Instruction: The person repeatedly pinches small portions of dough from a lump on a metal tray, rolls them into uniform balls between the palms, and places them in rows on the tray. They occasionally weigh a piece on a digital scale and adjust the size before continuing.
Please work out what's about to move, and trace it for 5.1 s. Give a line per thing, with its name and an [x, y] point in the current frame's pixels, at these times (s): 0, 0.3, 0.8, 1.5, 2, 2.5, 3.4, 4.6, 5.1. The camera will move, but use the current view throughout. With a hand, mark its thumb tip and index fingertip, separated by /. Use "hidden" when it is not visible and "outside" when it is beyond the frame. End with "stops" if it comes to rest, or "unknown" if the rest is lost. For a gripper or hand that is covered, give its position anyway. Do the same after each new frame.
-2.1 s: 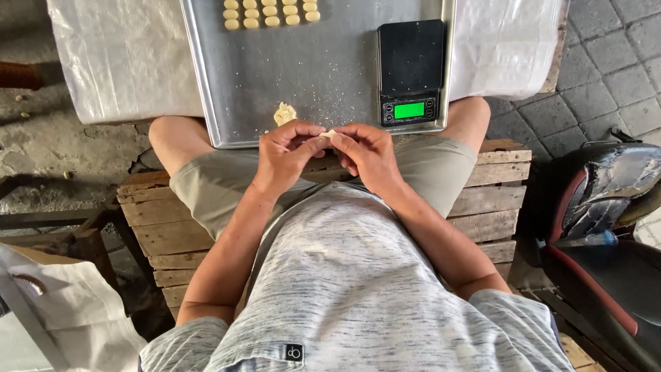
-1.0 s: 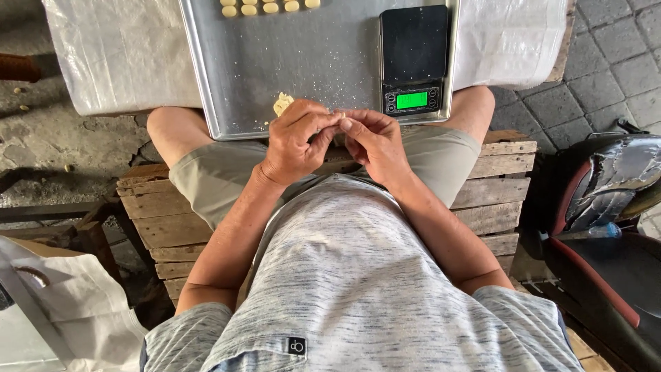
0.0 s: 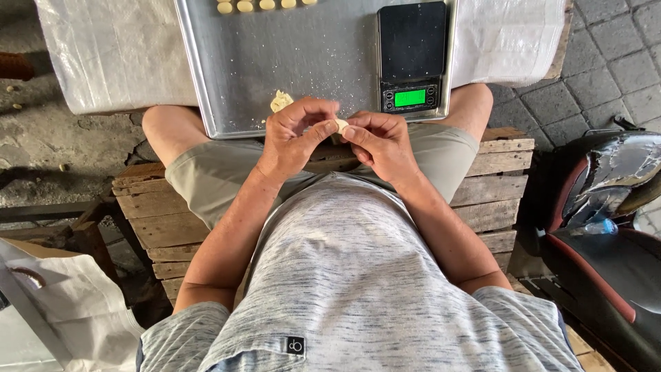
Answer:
small pale yellow dough piece: [341, 126] [340, 132] [339, 138] [337, 124] [333, 124] [329, 123] [330, 134] hidden [329, 142]
left hand: [337, 122]/[339, 117] [336, 126]/[338, 125] [335, 137]/[338, 133] [334, 120]/[337, 119] [328, 123]/[331, 120] [330, 122]/[334, 123] [340, 140]/[338, 141] [344, 148]/[342, 146] [342, 145]/[344, 143]
right hand: [345, 128]/[342, 127] [340, 133]/[341, 127] [338, 139]/[337, 129] [334, 128]/[336, 113] [334, 124]/[336, 121] [332, 128]/[334, 119] [334, 140]/[332, 134] stops

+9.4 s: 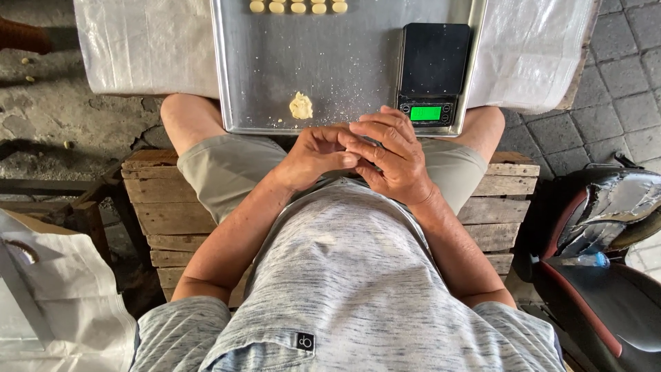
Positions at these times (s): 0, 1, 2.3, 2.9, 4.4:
small pale yellow dough piece: hidden [349, 152] [426, 79] [426, 79] hidden
left hand: [361, 157]/[365, 153] [358, 159]/[359, 148] [187, 99]/[209, 81] [184, 96]/[207, 78] [353, 140]/[356, 127]
right hand: [346, 158]/[345, 145] [346, 155]/[346, 142] [531, 111]/[509, 121] [514, 105]/[501, 117] [355, 141]/[349, 130]

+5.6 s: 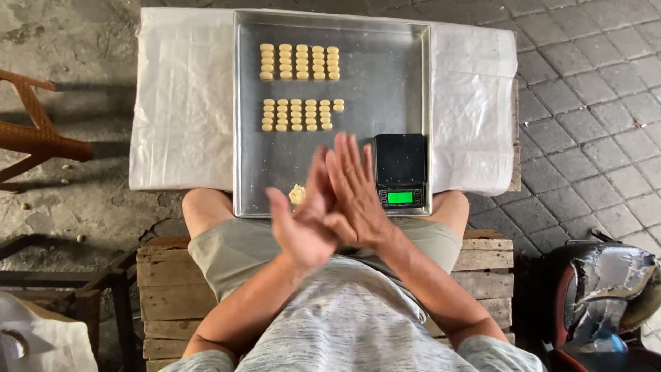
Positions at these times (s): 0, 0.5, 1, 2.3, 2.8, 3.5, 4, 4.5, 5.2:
left hand: [271, 191]/[323, 144] [287, 196]/[337, 163] [261, 190]/[312, 153] [248, 189]/[313, 143] [277, 171]/[344, 155] [265, 184]/[327, 154] [271, 182]/[335, 155] [276, 177]/[330, 147] [284, 226]/[300, 173]
right hand: [321, 225]/[321, 155] [299, 269]/[291, 193] [297, 275]/[289, 200] [305, 259]/[306, 183] [302, 271]/[303, 186] [296, 276]/[294, 200] [291, 280]/[287, 201] [286, 286]/[280, 210] [287, 287]/[278, 212]

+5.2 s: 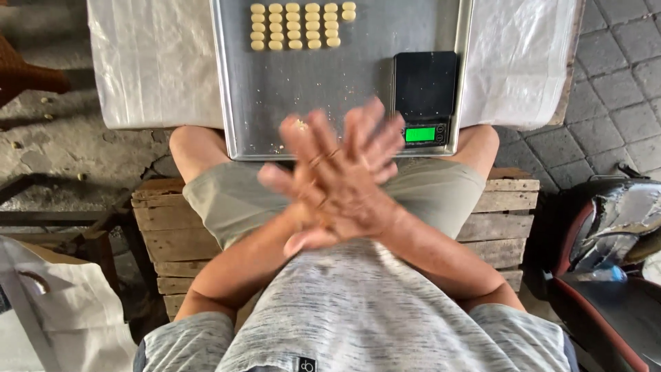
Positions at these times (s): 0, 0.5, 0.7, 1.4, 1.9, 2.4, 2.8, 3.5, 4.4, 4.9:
left hand: [283, 183]/[301, 112] [277, 122]/[352, 97] [287, 129]/[356, 103] [275, 123]/[357, 94] [270, 112]/[343, 80] [267, 116]/[339, 83] [263, 128]/[317, 66] [313, 138]/[339, 65] [320, 90]/[335, 47] [313, 90]/[340, 63]
right hand: [290, 250]/[274, 166] [307, 225]/[294, 139] [298, 230]/[289, 143] [322, 220]/[322, 127] [314, 243]/[285, 151] [299, 240]/[285, 162] [302, 236]/[293, 151] [371, 162]/[389, 63] [374, 101]/[372, 45] [349, 81]/[351, 39]

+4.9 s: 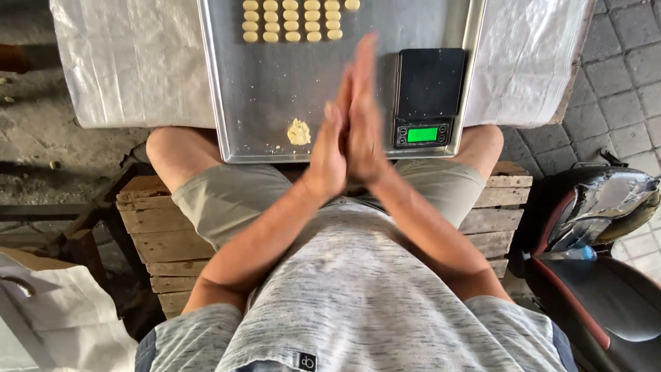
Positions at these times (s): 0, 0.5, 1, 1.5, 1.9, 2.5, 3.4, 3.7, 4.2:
small pale yellow dough piece: hidden [327, 104] [356, 36] [351, 15] [351, 18] [351, 18] hidden hidden hidden
rough lump of pale yellow dough: [299, 132] [299, 132] [299, 132] [299, 132] [299, 132] [296, 132] [273, 126] [276, 128] [278, 128]
left hand: [321, 107]/[348, 71] [273, 80]/[327, 54] [248, 95]/[287, 73] [241, 119]/[264, 101] [264, 137]/[255, 114] [298, 147]/[295, 130] [269, 131]/[268, 120] [271, 134]/[270, 120] [275, 134]/[272, 122]
right hand: [362, 100]/[364, 50] [339, 110]/[340, 95] [358, 40]/[358, 35] [358, 17]/[356, 17] [357, 69]/[357, 64] [301, 138]/[309, 136] [418, 107]/[418, 108] [446, 99]/[441, 94] [455, 113]/[451, 109]

